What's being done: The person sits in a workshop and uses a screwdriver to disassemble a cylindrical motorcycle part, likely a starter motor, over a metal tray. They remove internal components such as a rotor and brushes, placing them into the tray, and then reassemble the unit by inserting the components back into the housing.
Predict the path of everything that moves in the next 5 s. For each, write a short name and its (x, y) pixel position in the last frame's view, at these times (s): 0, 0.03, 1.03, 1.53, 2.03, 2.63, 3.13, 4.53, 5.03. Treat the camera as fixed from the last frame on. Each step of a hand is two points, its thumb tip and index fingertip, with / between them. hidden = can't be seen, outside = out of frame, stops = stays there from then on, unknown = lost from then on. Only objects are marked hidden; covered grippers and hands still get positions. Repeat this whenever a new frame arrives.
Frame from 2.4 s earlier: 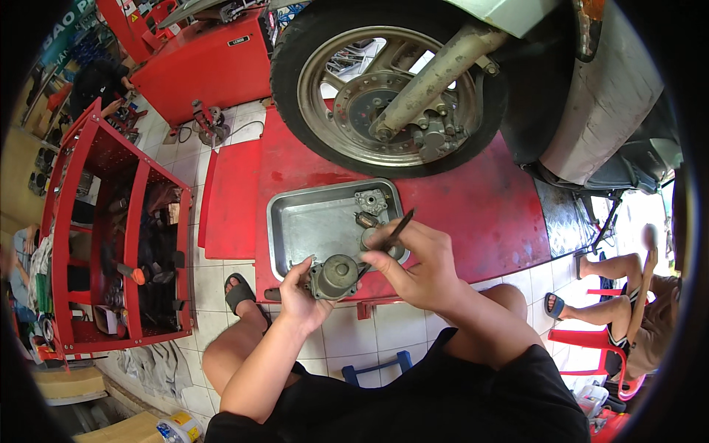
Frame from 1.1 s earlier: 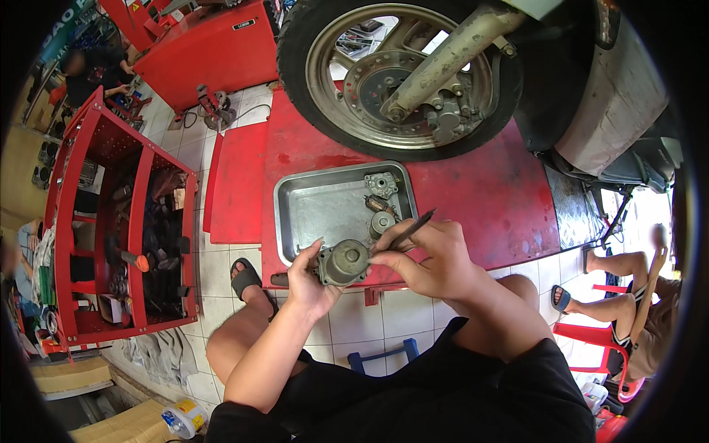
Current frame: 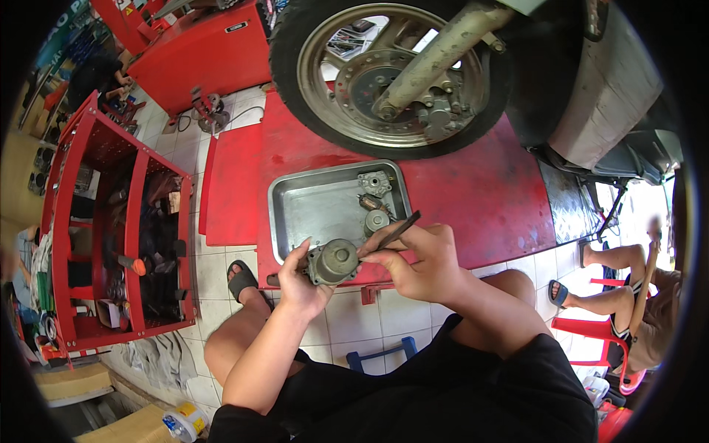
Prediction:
grey cylindrical starter motor: (335, 261) (334, 261) (310, 238) (312, 252) (321, 256) (241, 241) (228, 246) (334, 284) (334, 289)
long black screwdriver: (391, 237) (389, 238) (388, 224) (375, 267) (376, 282) (346, 235) (309, 238) (361, 256) (349, 268)
left hand: (303, 240)/(336, 241) (300, 238)/(335, 239) (270, 223)/(304, 208) (263, 229)/(316, 232) (268, 230)/(322, 235) (196, 225)/(252, 218) (192, 223)/(242, 217) (293, 229)/(351, 250) (308, 230)/(363, 257)
right hand: (372, 254)/(371, 246) (372, 254)/(370, 247) (365, 240)/(365, 232) (351, 278)/(348, 270) (351, 289)/(347, 283) (351, 242)/(351, 238) (312, 247)/(313, 237) (364, 276)/(361, 255) (362, 285)/(358, 265)

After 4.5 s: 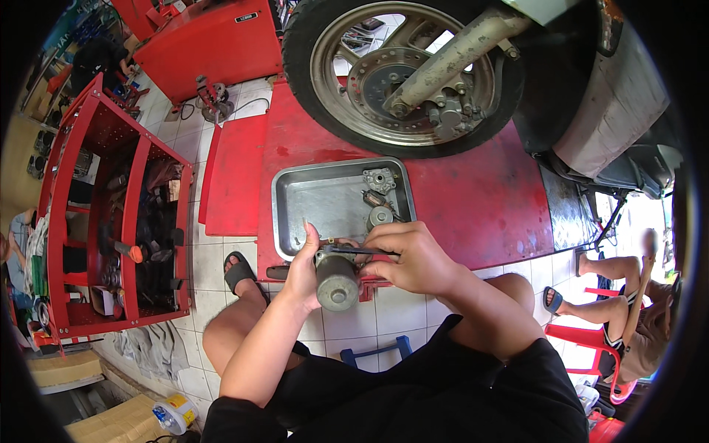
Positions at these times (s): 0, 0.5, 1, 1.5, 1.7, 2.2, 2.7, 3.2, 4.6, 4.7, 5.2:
long black screwdriver: (366, 251) (353, 264) (355, 265) (354, 266) (351, 266) (354, 272) (352, 274) (350, 272) (345, 269) (345, 269) (375, 244)
left hand: (297, 222)/(354, 246) (311, 224)/(366, 253) (316, 230)/(369, 258) (316, 229)/(369, 255) (317, 228)/(371, 254) (318, 231)/(370, 257) (320, 233)/(368, 258) (320, 233)/(369, 260) (318, 232)/(370, 261) (317, 232)/(369, 261) (315, 230)/(364, 256)
right hand: (368, 272)/(366, 251) (365, 281)/(362, 261) (367, 289)/(361, 267) (367, 285)/(360, 265) (367, 285)/(358, 261) (371, 287)/(361, 269) (374, 288)/(361, 269) (372, 285)/(362, 268) (371, 283)/(361, 267) (370, 284)/(362, 267) (383, 260)/(376, 247)

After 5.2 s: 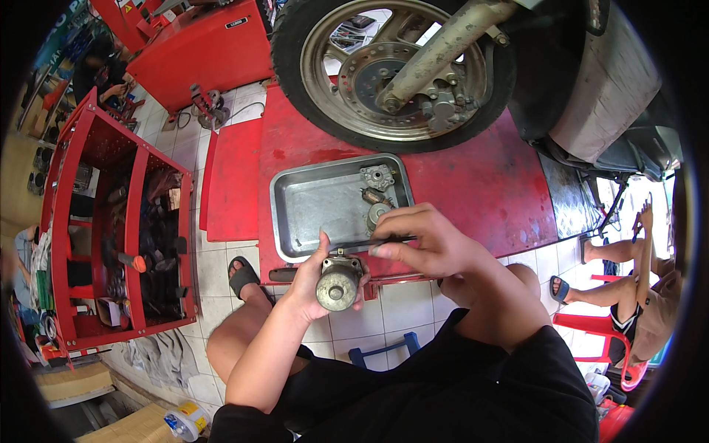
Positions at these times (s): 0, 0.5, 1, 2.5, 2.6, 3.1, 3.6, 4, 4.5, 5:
grey cylindrical starter motor: (338, 284) (332, 280) (338, 277) (345, 277) (344, 278) (350, 283) (350, 281) (351, 276) stops
long black screwdriver: (374, 241) (432, 269) (406, 285) (402, 267) (430, 255) (430, 266) (414, 282) (406, 264) (403, 242) (412, 245)
left hand: (315, 231)/(365, 254) (290, 231)/(346, 255) (292, 233)/(344, 250) (288, 250)/(338, 248) (288, 249)/(339, 248) (296, 250)/(346, 252) (298, 250)/(345, 252) (303, 249)/(345, 252) (306, 248)/(346, 252) (296, 246)/(342, 249)
right hand: (383, 258)/(376, 244) (418, 266)/(404, 264) (395, 277)/(393, 271) (385, 265)/(388, 257) (394, 263)/(399, 258) (412, 267)/(423, 265) (396, 276)/(401, 273) (382, 267)/(387, 229) (384, 259)/(385, 221) (393, 255)/(390, 224)

